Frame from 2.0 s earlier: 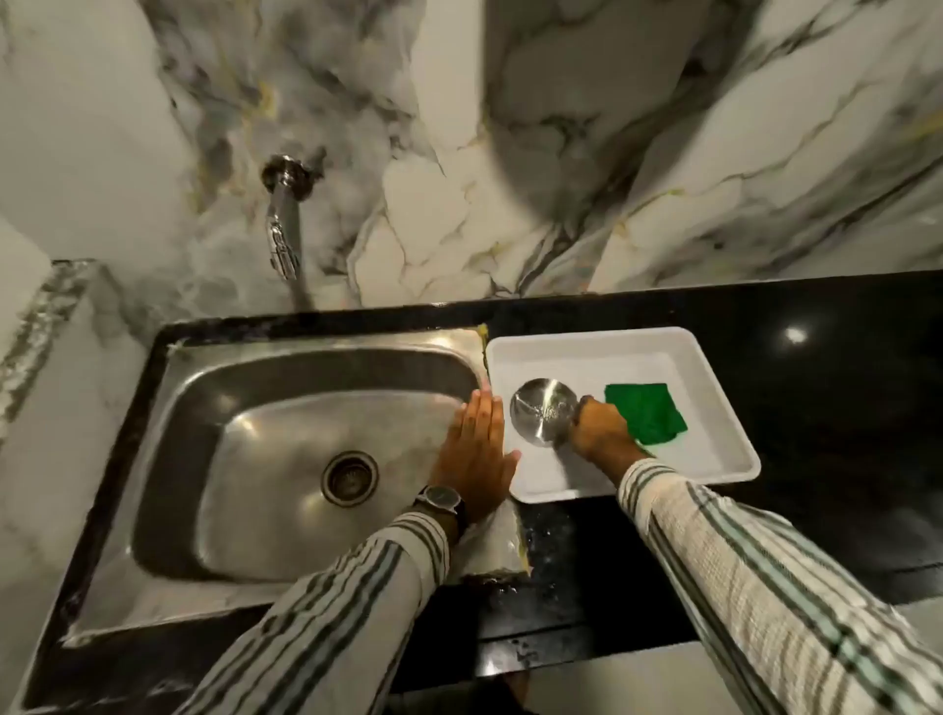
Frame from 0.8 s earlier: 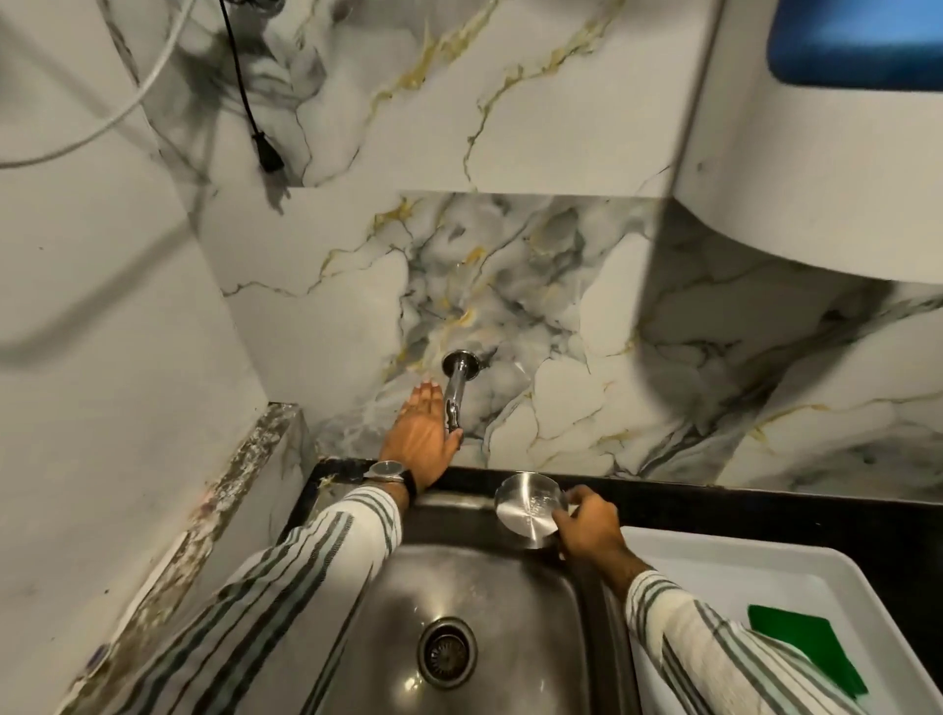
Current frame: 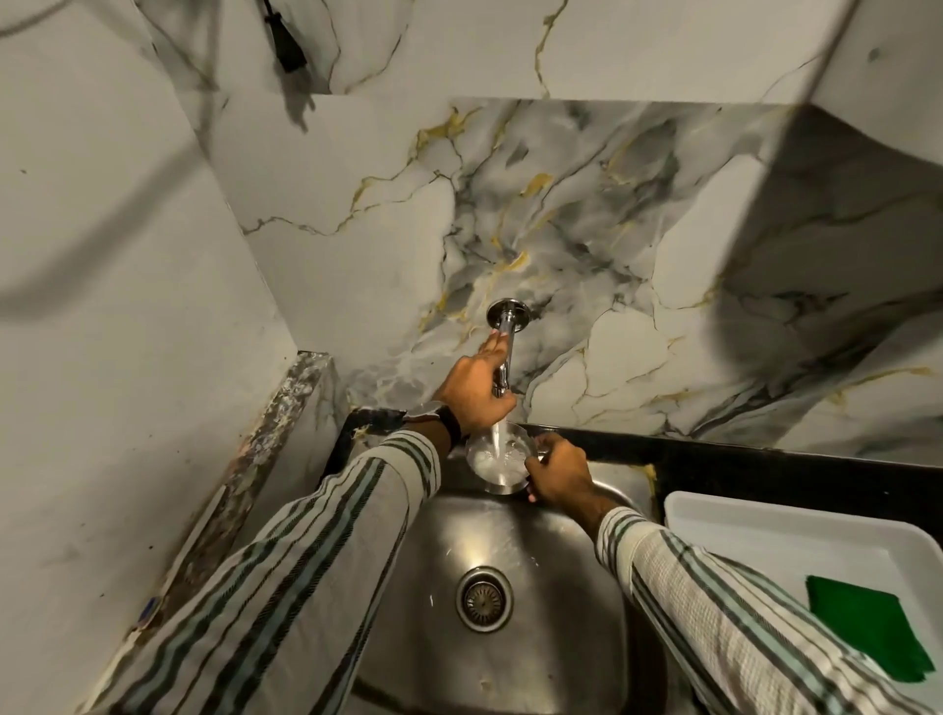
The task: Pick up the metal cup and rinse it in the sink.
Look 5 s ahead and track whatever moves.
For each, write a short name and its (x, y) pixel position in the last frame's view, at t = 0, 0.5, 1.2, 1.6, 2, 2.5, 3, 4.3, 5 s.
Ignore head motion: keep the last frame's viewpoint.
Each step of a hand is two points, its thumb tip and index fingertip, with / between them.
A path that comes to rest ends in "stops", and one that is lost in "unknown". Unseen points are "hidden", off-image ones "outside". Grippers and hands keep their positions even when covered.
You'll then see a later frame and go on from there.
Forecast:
small steel cup: (500, 458) (502, 466) (503, 475) (506, 473) (524, 480) (539, 516) (551, 533) (523, 494) (673, 490)
left hand: (505, 396)/(499, 334) (506, 394)/(504, 329) (506, 392)/(504, 327) (509, 389)/(504, 325) (521, 383)/(498, 329) (509, 384)/(498, 327) (509, 386)/(497, 328) (517, 387)/(498, 332) (641, 450)/(609, 464)
right hand: (530, 457)/(537, 446) (535, 468)/(538, 458) (533, 473)/(536, 466) (537, 471)/(540, 464) (557, 486)/(560, 474) (573, 536)/(578, 523) (583, 551)/(591, 537) (557, 522)/(541, 495) (717, 500)/(706, 488)

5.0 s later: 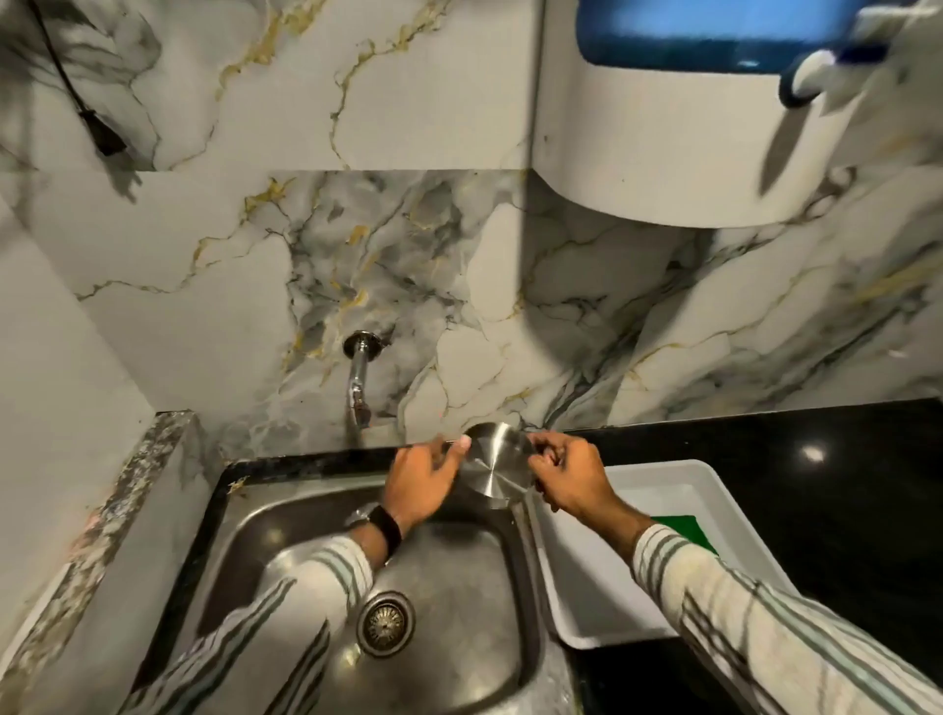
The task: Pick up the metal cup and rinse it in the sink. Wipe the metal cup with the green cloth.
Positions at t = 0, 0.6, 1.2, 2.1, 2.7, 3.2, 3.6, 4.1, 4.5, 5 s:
small steel cup: (497, 460) (543, 483) (495, 473) (467, 468) (468, 479) (463, 482) (470, 463) (470, 474) (455, 478) (463, 494)
green cloth: (684, 532) (681, 538) (631, 507) (479, 477) (467, 488) (485, 498) (467, 481) (465, 457) (477, 498) (484, 468)
left hand: (462, 431)/(453, 453) (518, 480)/(523, 489) (470, 467)/(477, 477) (453, 477)/(452, 495) (437, 465)/(448, 491) (449, 470)/(428, 506) (438, 460)/(434, 481) (449, 437)/(445, 481) (446, 447)/(426, 503) (446, 453)/(464, 472)
right hand: (530, 460)/(518, 452) (625, 545)/(665, 529) (656, 519)/(641, 497) (448, 513)/(472, 459) (483, 520)/(447, 501) (510, 455)/(508, 473) (444, 509)/(464, 473) (478, 500)/(463, 469) (479, 486)/(486, 484) (492, 465)/(467, 458)

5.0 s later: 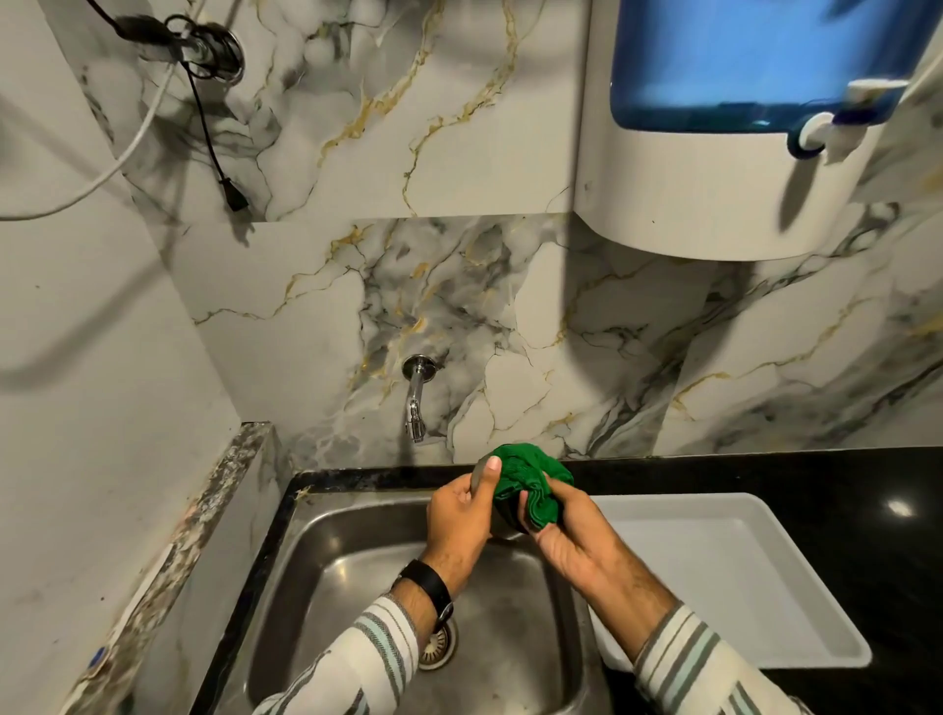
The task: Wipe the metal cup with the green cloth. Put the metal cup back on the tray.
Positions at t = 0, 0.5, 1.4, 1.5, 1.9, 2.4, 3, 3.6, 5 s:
small steel cup: (510, 498) (508, 493) (511, 472) (510, 460) (519, 462) (516, 460) (511, 467) (559, 505) (643, 567)
green cloth: (529, 479) (514, 441) (517, 426) (536, 427) (563, 491) (564, 496) (629, 607) (739, 571) (744, 568)
left hand: (495, 460)/(511, 479) (471, 501)/(487, 482) (475, 465)/(491, 435) (472, 468)/(487, 439) (485, 472)/(487, 454) (482, 461)/(491, 442) (484, 462)/(488, 465) (544, 490)/(543, 501) (608, 559)/(615, 556)
right hand: (536, 474)/(514, 468) (539, 462)/(506, 413) (531, 466)/(517, 407) (549, 468)/(544, 406) (550, 476)/(558, 465) (534, 484)/(552, 465) (634, 628)/(617, 613) (771, 590)/(741, 576) (664, 563)/(675, 574)

